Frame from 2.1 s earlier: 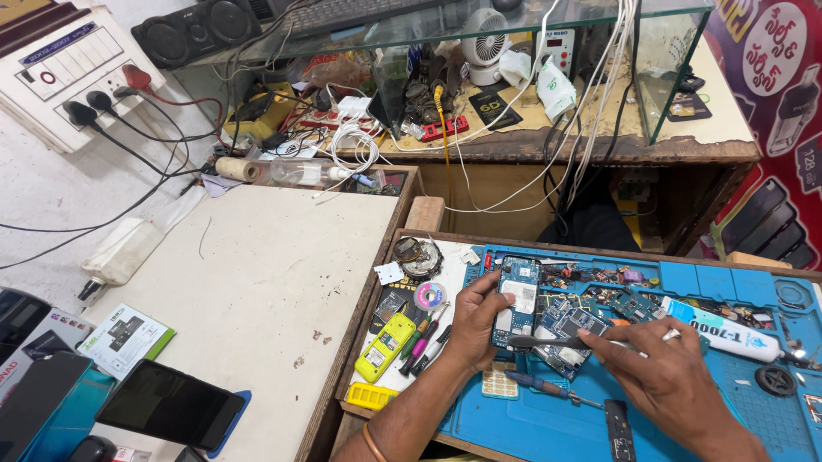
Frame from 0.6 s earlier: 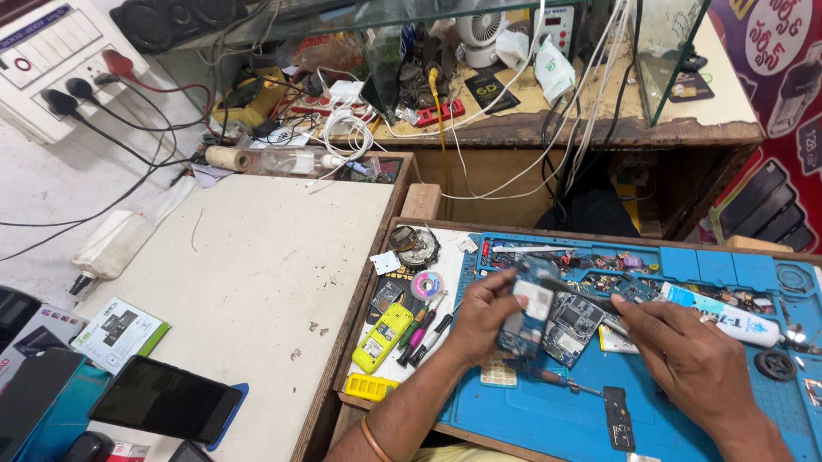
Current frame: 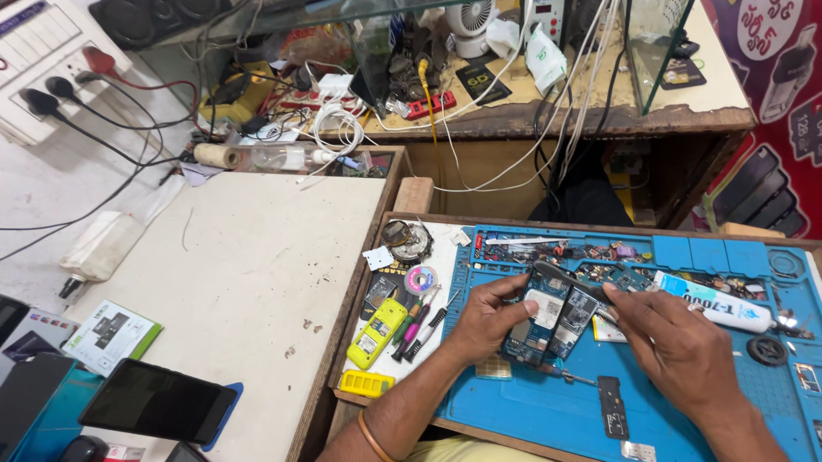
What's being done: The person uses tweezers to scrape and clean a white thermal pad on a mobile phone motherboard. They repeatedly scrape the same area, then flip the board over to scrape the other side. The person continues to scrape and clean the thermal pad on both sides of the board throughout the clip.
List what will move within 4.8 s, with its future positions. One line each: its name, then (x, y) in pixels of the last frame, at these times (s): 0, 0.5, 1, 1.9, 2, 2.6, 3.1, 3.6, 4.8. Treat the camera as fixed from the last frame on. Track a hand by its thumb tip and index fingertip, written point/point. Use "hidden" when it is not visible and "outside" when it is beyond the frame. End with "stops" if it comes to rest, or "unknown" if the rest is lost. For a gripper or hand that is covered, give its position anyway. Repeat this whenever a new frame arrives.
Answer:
phone motherboard in dark frame: (537, 317) (527, 303) (522, 302) (526, 301) (522, 297) (555, 331) (562, 342) (565, 338) (533, 284)
grey and white toothbrush: (601, 294) (604, 296) (601, 302) (605, 293) (597, 296) (627, 260) (601, 279) (607, 275) (581, 291)
left hand: (535, 307)/(545, 281) (521, 294)/(532, 269) (520, 294)/(531, 274) (523, 292)/(532, 267) (518, 287)/(526, 264) (549, 325)/(561, 295) (558, 345)/(561, 326) (559, 342)/(564, 330) (522, 284)/(529, 279)
right hand: (617, 320)/(608, 286) (620, 325)/(609, 287) (615, 329)/(606, 291) (619, 321)/(610, 286) (607, 322)/(603, 291) (622, 309)/(608, 287) (605, 321)/(600, 312) (601, 320)/(600, 307) (586, 327)/(575, 315)

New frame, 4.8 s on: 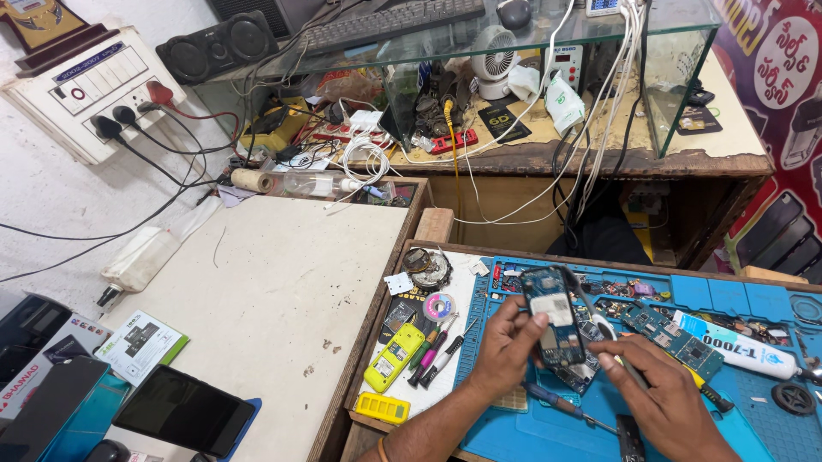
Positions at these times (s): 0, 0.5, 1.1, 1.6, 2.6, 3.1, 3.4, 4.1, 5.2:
phone motherboard in dark frame: (552, 316) (517, 291) (516, 289) (516, 287) (523, 292) (519, 291) (536, 304) (544, 312) (547, 314)
grey and white toothbrush: (601, 326) (601, 328) (604, 325) (601, 333) (595, 338) (597, 344) (630, 338) (601, 353) (606, 356)
left hand: (542, 315)/(549, 310) (508, 292)/(510, 283) (513, 297)/(510, 278) (512, 293)/(508, 272) (514, 299)/(515, 282) (513, 298)/(515, 280) (530, 311)/(532, 288) (536, 315)/(542, 295) (538, 317)/(547, 297)
right hand: (606, 362)/(595, 350) (623, 359)/(618, 318) (615, 358)/(616, 322) (617, 357)/(610, 331) (610, 369)/(599, 331) (619, 378)/(597, 338) (663, 368)/(629, 337) (627, 385)/(595, 352) (642, 390)/(604, 359)

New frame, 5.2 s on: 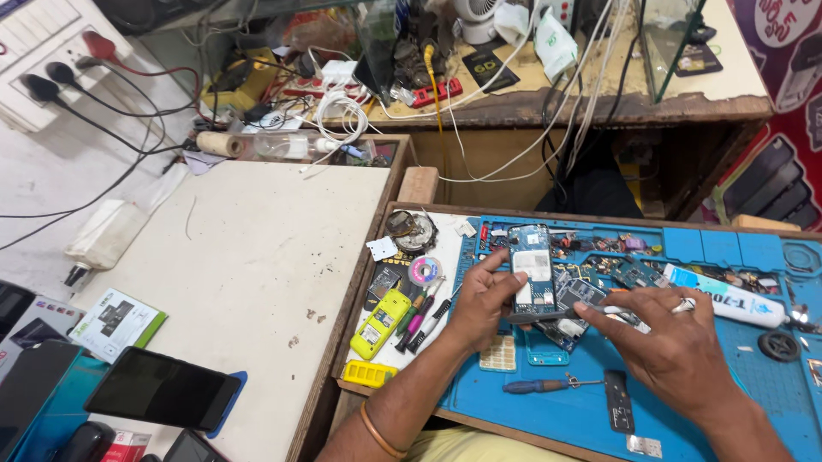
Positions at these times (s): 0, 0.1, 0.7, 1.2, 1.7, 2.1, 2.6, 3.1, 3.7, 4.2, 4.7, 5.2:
phone motherboard in dark frame: (532, 271) (530, 271) (533, 277) (530, 277) (541, 297) (544, 297) (539, 295) (537, 289) (499, 261) (517, 268) stops
grey and white toothbrush: (591, 311) (609, 306) (592, 302) (644, 273) (610, 280) (609, 278) (605, 280) (607, 278) (572, 316) (579, 312) stops
left hand: (523, 275)/(532, 254) (522, 274)/(528, 255) (522, 275)/(534, 257) (520, 276)/(531, 254) (537, 288)/(549, 270) (538, 290)/(551, 272) (534, 287)/(548, 265) (530, 280)/(543, 262) (492, 253)/(499, 236) (512, 265)/(521, 249) (512, 262)/(519, 246) (509, 264)/(514, 245)
right hand: (625, 341)/(588, 313) (632, 334)/(603, 305) (614, 329)/(587, 303) (646, 299)/(646, 270) (623, 312)/(620, 279) (623, 311)/(620, 278) (617, 312)/(615, 277) (616, 309)/(616, 275) (588, 344)/(571, 306) (604, 338)/(581, 306) (602, 336)/(578, 306) (610, 343)/(584, 310)

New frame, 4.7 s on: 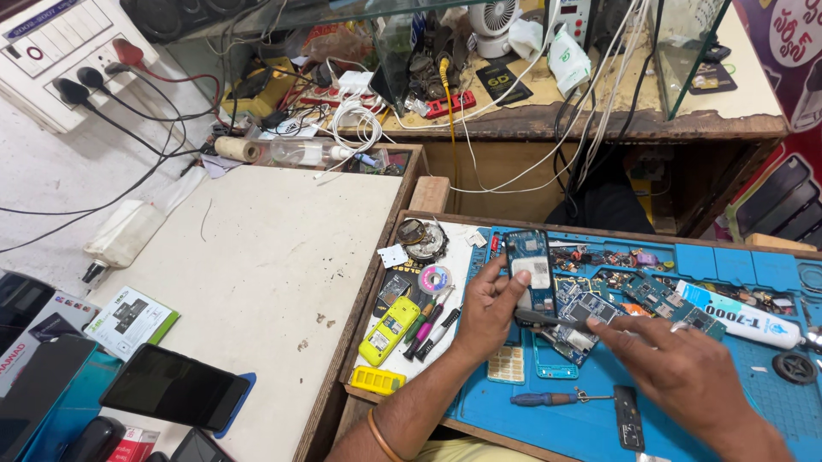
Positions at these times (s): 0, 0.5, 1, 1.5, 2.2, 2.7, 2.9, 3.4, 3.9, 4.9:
phone motherboard in dark frame: (530, 277) (528, 277) (533, 281) (499, 263) (565, 326) (557, 342) (556, 342) (562, 342) (554, 337) (557, 337)
grey and white toothbrush: (593, 326) (594, 330) (593, 330) (629, 303) (627, 305) (605, 312) (603, 313) (611, 310) (599, 311) (603, 310)
left hand: (525, 275)/(532, 259) (522, 276)/(528, 258) (528, 280)/(535, 262) (493, 257)/(499, 245) (563, 319)/(571, 305) (550, 337)/(561, 318) (550, 336)/(558, 317) (550, 343)/(549, 317) (542, 335)/(542, 313) (543, 337)/(541, 311)
right hand: (615, 353)/(591, 321) (623, 360)/(597, 326) (623, 358)/(591, 324) (650, 328)/(643, 298) (600, 335)/(593, 320) (586, 340)/(581, 333) (586, 341)/(584, 332) (591, 340)/(591, 330) (585, 345)/(583, 323) (586, 345)/(585, 321)

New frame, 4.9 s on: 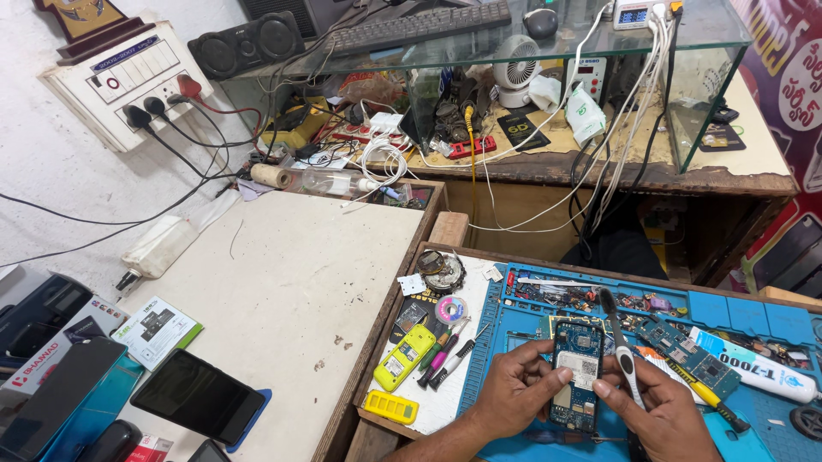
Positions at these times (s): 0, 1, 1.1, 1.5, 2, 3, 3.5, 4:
phone motherboard in dark frame: (575, 376) (575, 376) (575, 376) (570, 373) (576, 376) (574, 372) (574, 372) (564, 362)
grey and white toothbrush: (623, 353) (622, 354) (621, 354) (610, 360) (613, 358) (606, 359) stops
right hand: (605, 387)/(604, 364) (605, 386)/(606, 367) (606, 385)/(605, 367) (597, 389)/(596, 371) (596, 387)/(601, 377) (592, 392)/(597, 379) (590, 393)/(597, 378) (589, 394)/(588, 375)

